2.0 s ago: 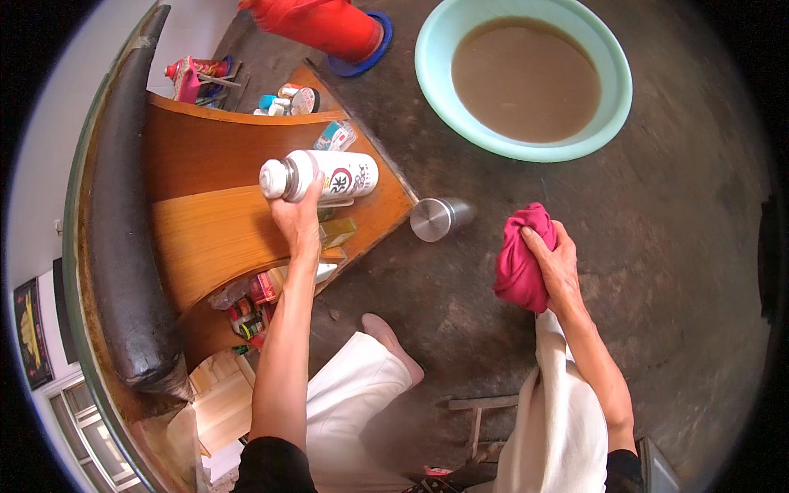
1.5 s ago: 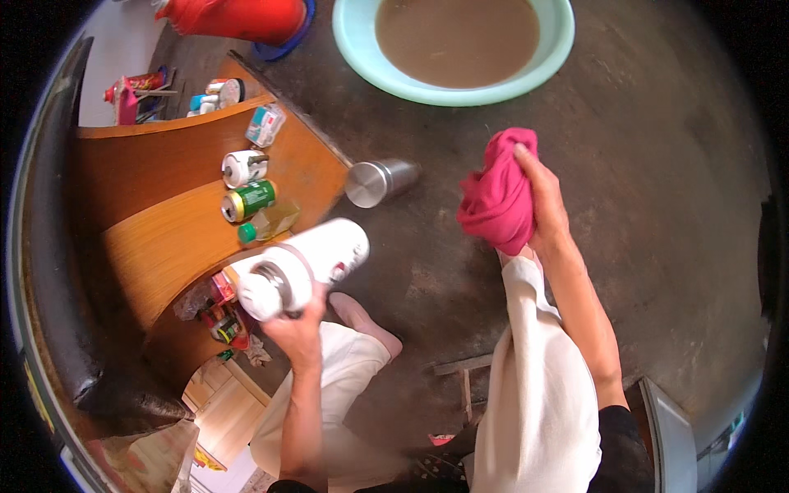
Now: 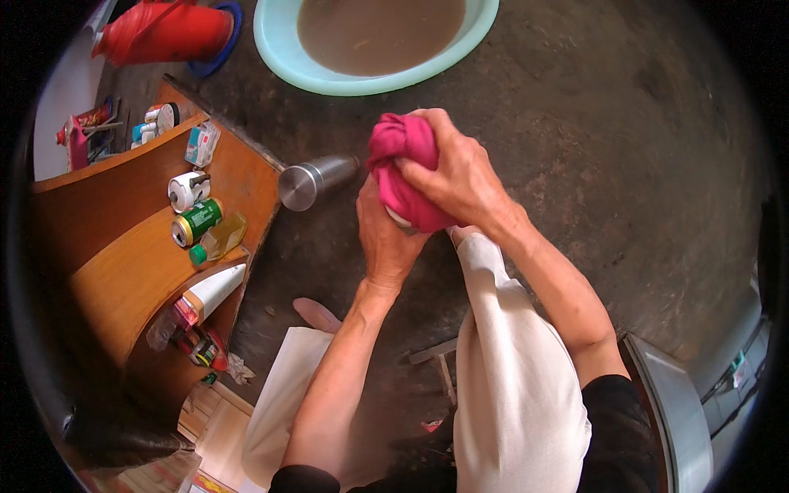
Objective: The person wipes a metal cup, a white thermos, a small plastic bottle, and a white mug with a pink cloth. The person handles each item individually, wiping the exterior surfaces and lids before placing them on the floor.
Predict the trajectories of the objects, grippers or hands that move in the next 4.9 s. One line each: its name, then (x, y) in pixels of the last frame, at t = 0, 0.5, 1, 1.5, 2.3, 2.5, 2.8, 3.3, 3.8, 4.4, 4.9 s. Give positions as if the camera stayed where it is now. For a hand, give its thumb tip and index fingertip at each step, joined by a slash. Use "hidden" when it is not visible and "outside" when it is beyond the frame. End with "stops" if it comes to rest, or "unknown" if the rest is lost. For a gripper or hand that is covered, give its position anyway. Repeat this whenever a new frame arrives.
white thermos: (397, 216) (397, 207) (387, 209) (377, 224) (381, 217) (393, 217) (376, 257) (374, 244) stops
pink cloth: (407, 170) (446, 185) (462, 181) (378, 177) (412, 189) (447, 168) (387, 221) (399, 209) (396, 199) (362, 246) (390, 200)
left hand: (435, 211)/(391, 166) (431, 218)/(391, 177) (404, 236)/(357, 196) (406, 236)/(354, 196) (396, 235)/(357, 207) (388, 253)/(361, 220) (387, 271)/(361, 239) (366, 282)/(337, 257) (363, 272)/(331, 255) (364, 268)/(335, 256) (364, 266)/(335, 256)
right hand: (406, 165)/(419, 120) (437, 194)/(450, 135) (451, 173)/(471, 142) (376, 180)/(384, 147) (415, 189)/(422, 150) (442, 167)/(462, 135) (392, 221)/(396, 181) (404, 211)/(407, 176) (393, 204)/(399, 174) (374, 244)/(372, 209) (390, 214)/(394, 183)

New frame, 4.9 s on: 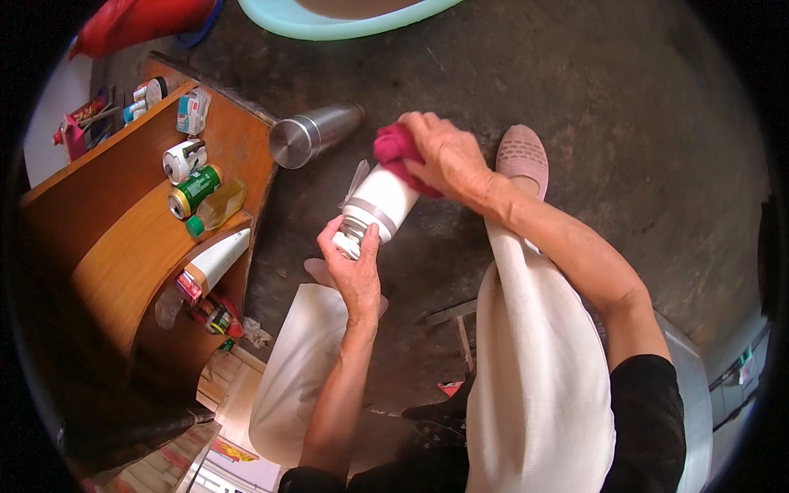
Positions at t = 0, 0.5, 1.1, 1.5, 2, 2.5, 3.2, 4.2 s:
white thermos: (381, 201) (374, 207) (378, 194) (384, 199) (393, 208) (384, 228) (397, 212) (380, 213)
pink cloth: (399, 153) (392, 174) (422, 156) (388, 206) (391, 204) (394, 195) (421, 166) (412, 228)
left hand: (372, 225)/(341, 216) (373, 223)/(340, 214) (357, 222)/(334, 216) (377, 228)/(342, 215) (401, 244)/(358, 215) (402, 243)/(361, 210) (404, 239)/(352, 211) (399, 238)/(359, 220)
right hand: (400, 168)/(403, 134) (395, 187)/(399, 149) (421, 164)/(428, 127) (394, 202)/(396, 163) (396, 205)/(398, 164) (393, 203)/(398, 154) (415, 167)/(435, 134) (422, 210)/(401, 201)

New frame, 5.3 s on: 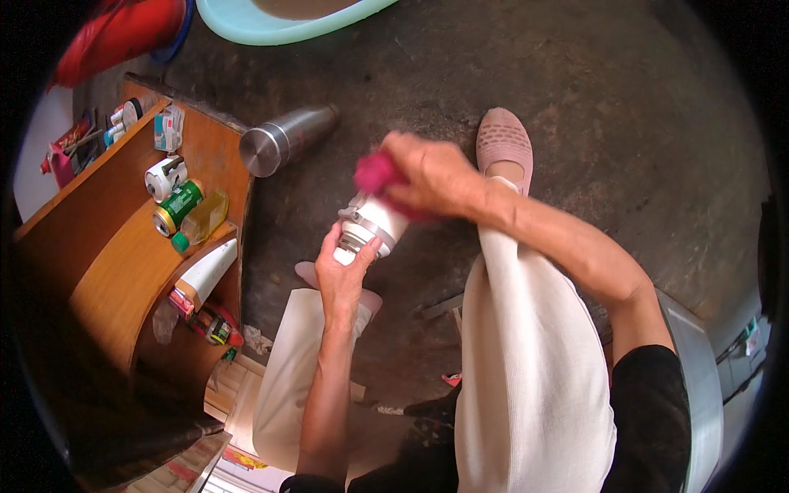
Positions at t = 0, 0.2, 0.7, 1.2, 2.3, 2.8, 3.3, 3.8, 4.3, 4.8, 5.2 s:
white thermos: (376, 217) (386, 212) (392, 204) (399, 208) (409, 214) (415, 213) (414, 215) (403, 214) (392, 232) (400, 224) (400, 226)
pink cloth: (383, 180) (393, 164) (421, 146) (439, 154) (436, 156) (435, 152) (431, 161) (382, 223) (390, 199) (383, 179) (379, 186)
left hand: (379, 240)/(351, 217) (380, 240)/(353, 220) (377, 240)/(354, 224) (394, 247)/(367, 209) (356, 228)/(379, 226) (395, 236)/(384, 221) (416, 242)/(403, 230) (407, 247)/(381, 220) (406, 248)/(373, 218) stops
right hand: (393, 190)/(396, 156) (405, 171)/(405, 138) (422, 152)/(430, 125) (434, 148)/(454, 130) (433, 151)/(451, 131) (432, 149)/(452, 129) (422, 156)/(441, 127) (395, 222)/(371, 189) (398, 205)/(382, 168) (390, 193)/(376, 152) (392, 197)/(376, 159)

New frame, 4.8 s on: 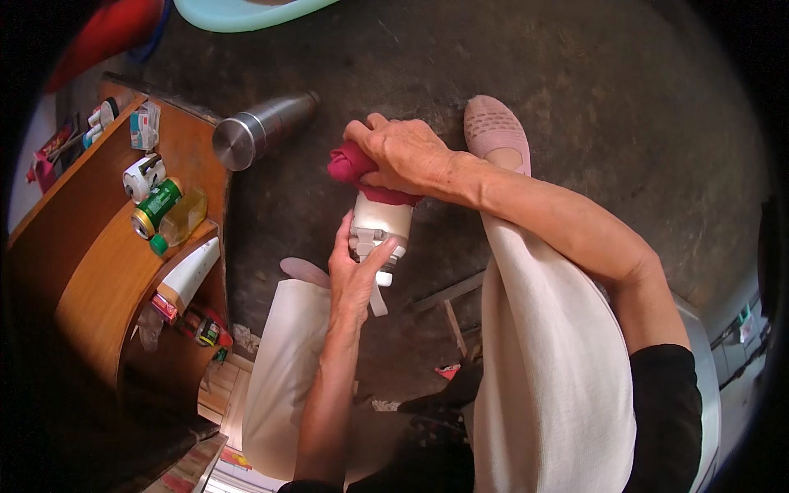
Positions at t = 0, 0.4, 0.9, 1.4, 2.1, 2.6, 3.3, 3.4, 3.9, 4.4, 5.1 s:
white thermos: (382, 216) (383, 218) (380, 218) (381, 209) (373, 214) (374, 211) (370, 210) (368, 212) (370, 207) stops
pink cloth: (362, 170) (358, 177) (361, 177) (394, 143) (380, 188) (376, 208) (389, 196) (390, 203) (410, 175) (392, 152) (428, 134)
left hand: (395, 240)/(356, 210) (395, 239)/(357, 210) (395, 238)/(358, 209) (395, 239)/(354, 210) (387, 243)/(355, 216) (384, 243)/(357, 217) (371, 238)/(360, 224) (364, 238)/(362, 229) (356, 238)/(362, 232) (355, 238)/(362, 232) (326, 232)/(361, 224)
right hand: (371, 184)/(354, 142) (372, 188)/(354, 149) (374, 196)/(359, 149) (386, 146)/(393, 106) (395, 187)/(379, 151) (392, 200)/(377, 166) (397, 192)/(389, 160) (397, 199)/(386, 168) (396, 172)/(404, 145) (377, 146)/(390, 125) (406, 120)/(419, 91)

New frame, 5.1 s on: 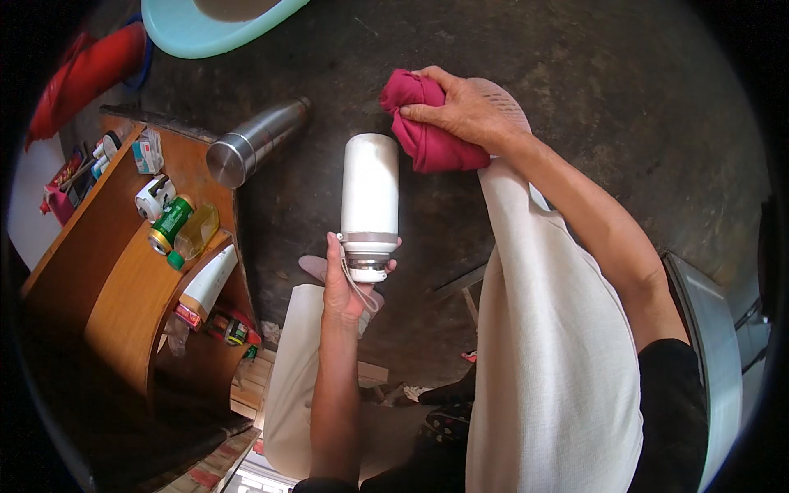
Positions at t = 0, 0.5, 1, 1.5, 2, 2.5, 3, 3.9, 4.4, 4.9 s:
pink cloth: (425, 126) (399, 134) (406, 136) (394, 131) (370, 136) (370, 151) (366, 168) (382, 187) (422, 115) (425, 152)
left hand: (333, 232)/(369, 221) (357, 228)/(365, 216) (334, 229)/(376, 219) (362, 231)/(361, 214) (345, 225)/(360, 215) (344, 223)/(363, 213) (362, 234)/(356, 214) (384, 241)/(355, 210) (400, 245)/(355, 208) (353, 222)/(374, 213)
right hand: (398, 115)/(412, 82) (385, 134)/(395, 99) (392, 137)/(400, 100) (371, 128)/(384, 92) (370, 152)/(349, 121) (368, 163)/(359, 131) (365, 171)/(367, 138) (378, 185)/(373, 153) (397, 91)/(423, 73) (399, 136)/(415, 110)

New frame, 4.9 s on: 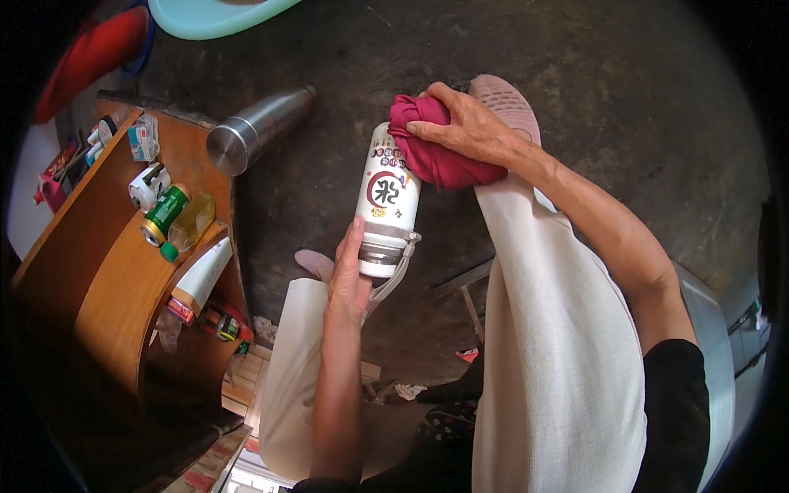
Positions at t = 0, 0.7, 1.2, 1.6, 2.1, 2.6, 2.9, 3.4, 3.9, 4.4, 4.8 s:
white thermos: (388, 197) (384, 196) (383, 194) (374, 196) (376, 199) (379, 197) (373, 200) (375, 199) (376, 194) (378, 198) (381, 201)
pink cloth: (433, 147) (419, 142) (392, 134) (430, 145) (414, 154) (375, 133) (423, 160) (402, 146) (366, 129) (368, 139) (366, 145)
left hand: (356, 217)/(376, 208) (382, 217)/(374, 205) (369, 214)/(377, 210) (356, 217)/(368, 209) (364, 223)/(364, 206) (391, 224)/(354, 196) (368, 221)/(362, 207) (378, 222)/(356, 201) (386, 220)/(349, 197) (397, 223)/(350, 195) (404, 223)/(351, 196)
right hand: (407, 130)/(423, 105) (400, 134)/(412, 107) (371, 126)/(387, 100) (412, 136)/(422, 109) (398, 146)/(395, 113) (362, 129)/(368, 100) (412, 156)/(408, 125) (395, 143)/(392, 113) (367, 127)/(358, 104) (366, 141)/(362, 112) (356, 142)/(363, 118)

